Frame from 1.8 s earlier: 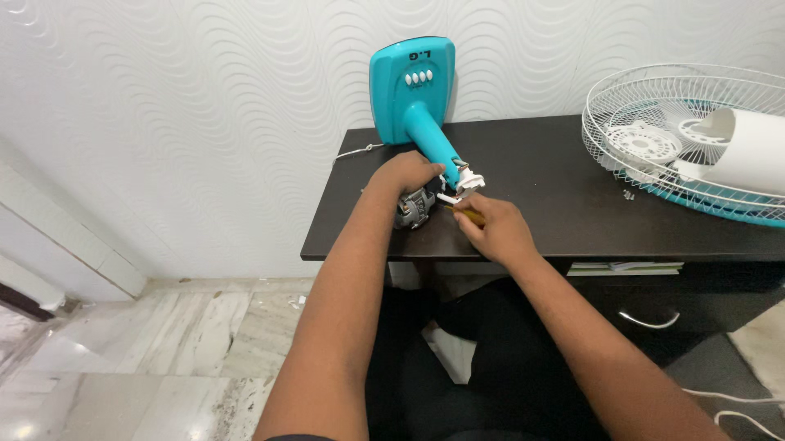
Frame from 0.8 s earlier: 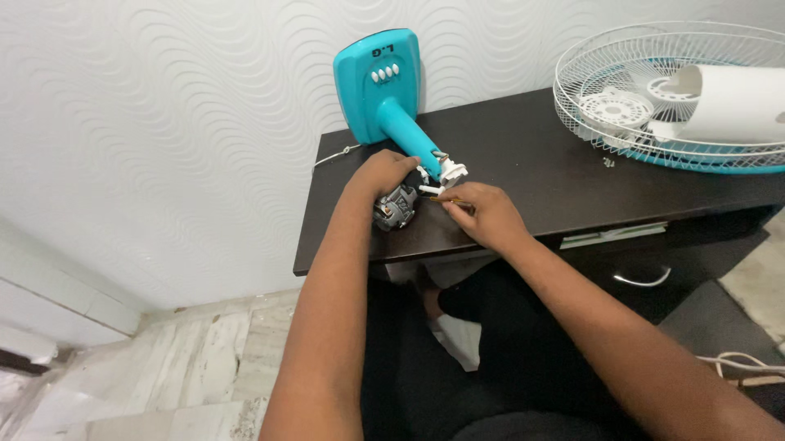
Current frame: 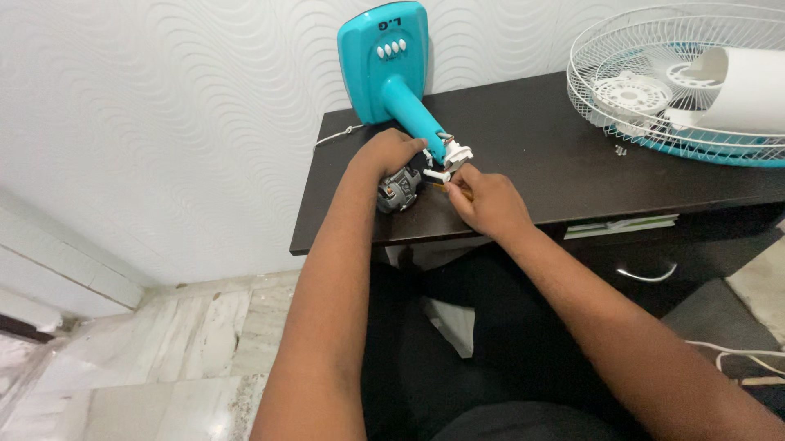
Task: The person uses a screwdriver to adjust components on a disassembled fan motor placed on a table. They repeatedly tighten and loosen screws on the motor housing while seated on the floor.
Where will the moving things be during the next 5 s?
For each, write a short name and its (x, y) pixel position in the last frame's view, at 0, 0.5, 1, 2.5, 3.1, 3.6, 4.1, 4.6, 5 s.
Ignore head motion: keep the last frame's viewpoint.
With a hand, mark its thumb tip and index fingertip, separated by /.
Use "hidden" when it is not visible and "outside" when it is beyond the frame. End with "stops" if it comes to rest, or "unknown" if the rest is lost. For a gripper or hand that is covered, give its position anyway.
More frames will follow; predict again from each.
yellow-handled screwdriver: (454, 190) (450, 191) (448, 192) hidden (432, 194) stops
left hand: (423, 145)/(412, 153) (423, 147)/(411, 154) (422, 147)/(411, 152) (419, 148)/(415, 150) (434, 146)/(413, 161) (438, 136)/(414, 141) (483, 109)/(466, 101) (589, 132)/(589, 104) (599, 128)/(581, 90)
right hand: (448, 188)/(457, 184) (442, 194)/(453, 184) (447, 198)/(448, 181) (429, 182)/(432, 177) (430, 173)/(440, 175) (604, 156)/(603, 160) (686, 146)/(685, 149) (681, 131)/(684, 136) (676, 135)/(678, 140)

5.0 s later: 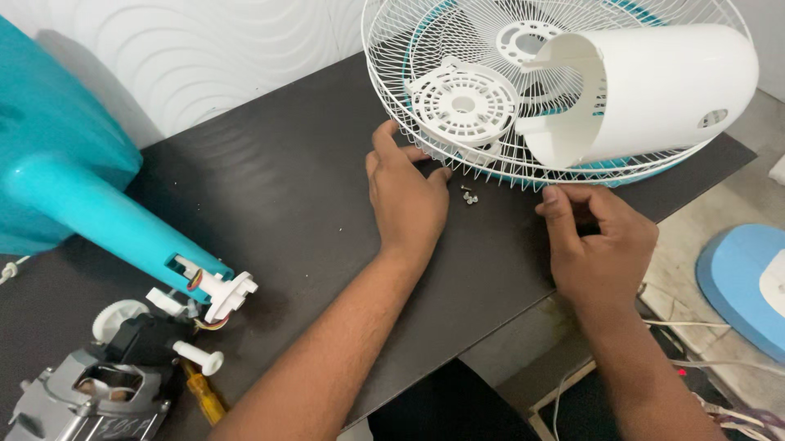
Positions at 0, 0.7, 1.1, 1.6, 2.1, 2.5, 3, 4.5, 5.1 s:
small silver screw: hidden hidden hidden (489, 192) (491, 201) (480, 202) (477, 202) hidden (474, 208)
left hand: (442, 175)/(395, 122) (426, 176)/(413, 141) (466, 203)/(482, 163) (472, 185)/(460, 157) (443, 181)/(414, 151) (451, 176)/(417, 149) (436, 178)/(407, 154) (435, 168)/(420, 152) (476, 197)/(465, 190)
right hand: (550, 187)/(554, 189) (567, 191)/(570, 195) (508, 215)/(513, 196) (498, 201)/(501, 190) (489, 205)/(497, 196) (482, 209)/(487, 199) (477, 211)/(488, 203) (472, 242)/(480, 210) (481, 216)/(484, 200)

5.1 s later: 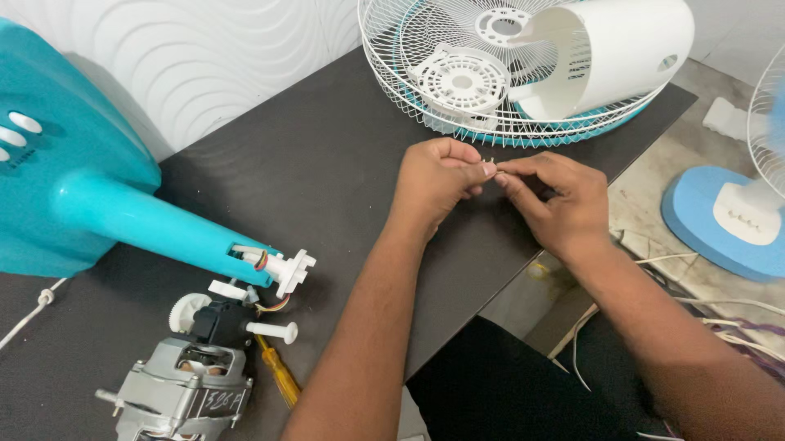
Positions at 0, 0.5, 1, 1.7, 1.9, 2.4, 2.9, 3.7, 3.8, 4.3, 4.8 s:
left hand: (493, 165)/(480, 160) (447, 151)/(436, 148) (448, 151)/(438, 149) (445, 152)/(437, 151) (446, 144)/(437, 142) (502, 265)/(499, 252) (427, 266)/(408, 238) (369, 272)/(298, 243) (348, 271)/(304, 242) (291, 292)/(290, 266) (279, 304)/(282, 272)
right hand: (502, 179)/(503, 164) (496, 202)/(504, 175) (486, 241)/(487, 202) (490, 214)/(486, 185) (493, 214)/(488, 190) (478, 290)/(471, 259) (379, 243)/(382, 255) (303, 270)/(307, 291) (299, 271)/(304, 288) (288, 283)/(291, 284) (276, 308)/(291, 308)

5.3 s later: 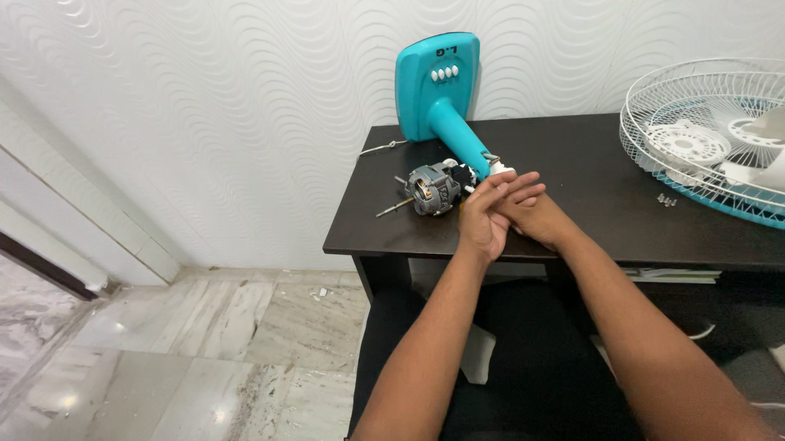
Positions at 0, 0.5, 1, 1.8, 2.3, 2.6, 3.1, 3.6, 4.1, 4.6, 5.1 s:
yellow-handled screwdriver: (492, 210) (492, 210) (492, 210) (478, 221) (477, 212) stops
left hand: (503, 184)/(513, 174) (502, 181)/(514, 176) (511, 184)/(522, 178) (474, 177)/(447, 176) (469, 183)/(446, 174) stops
right hand: (492, 197)/(498, 214) (496, 204)/(500, 216) (499, 203)/(502, 210) (467, 235)/(483, 223) (497, 214)/(480, 205) (499, 210)/(483, 204) (500, 208)/(490, 204) (502, 208)/(493, 206) (503, 209)/(494, 206) (494, 205)/(492, 204) (480, 216)/(487, 205)

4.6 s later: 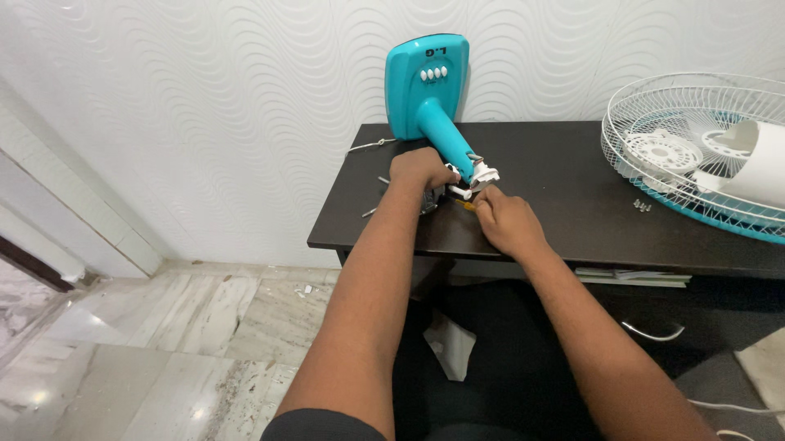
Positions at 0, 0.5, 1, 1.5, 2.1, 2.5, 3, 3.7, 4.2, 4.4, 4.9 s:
right hand: (481, 203)/(479, 202) (467, 213)/(474, 203) (464, 210)/(475, 204) (473, 207)/(479, 203) (468, 215)/(477, 208) (469, 214)/(474, 208) (467, 216)/(472, 205) (469, 208)/(476, 205) (469, 205)/(479, 207) (465, 216)/(471, 205) (464, 212)/(473, 205)

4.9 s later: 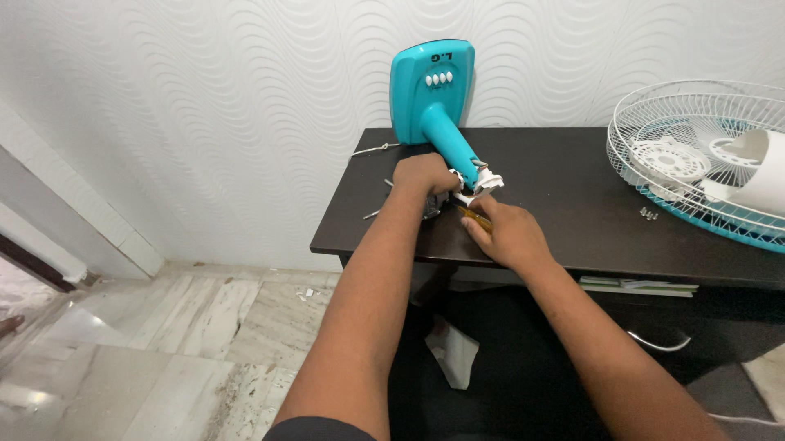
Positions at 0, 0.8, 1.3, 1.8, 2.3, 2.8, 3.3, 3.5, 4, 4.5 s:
yellow-handled screwdriver: (475, 217) (479, 220) (475, 218) (478, 215) (483, 218) (481, 201) (478, 171) stops
left hand: (456, 190)/(441, 181) (457, 189)/(442, 180) (457, 188)/(442, 179) (456, 186)/(445, 177) (456, 183)/(445, 176) (455, 186)/(445, 177) (457, 165)/(450, 171) stops
right hand: (468, 219)/(477, 212) (470, 225)/(470, 210) (469, 224)/(477, 212) (466, 219)/(471, 211) (467, 215)/(473, 205) (469, 211)/(474, 197) (462, 171)/(477, 175) (457, 174)/(480, 179) (452, 177)/(478, 180) (452, 180)/(479, 181)

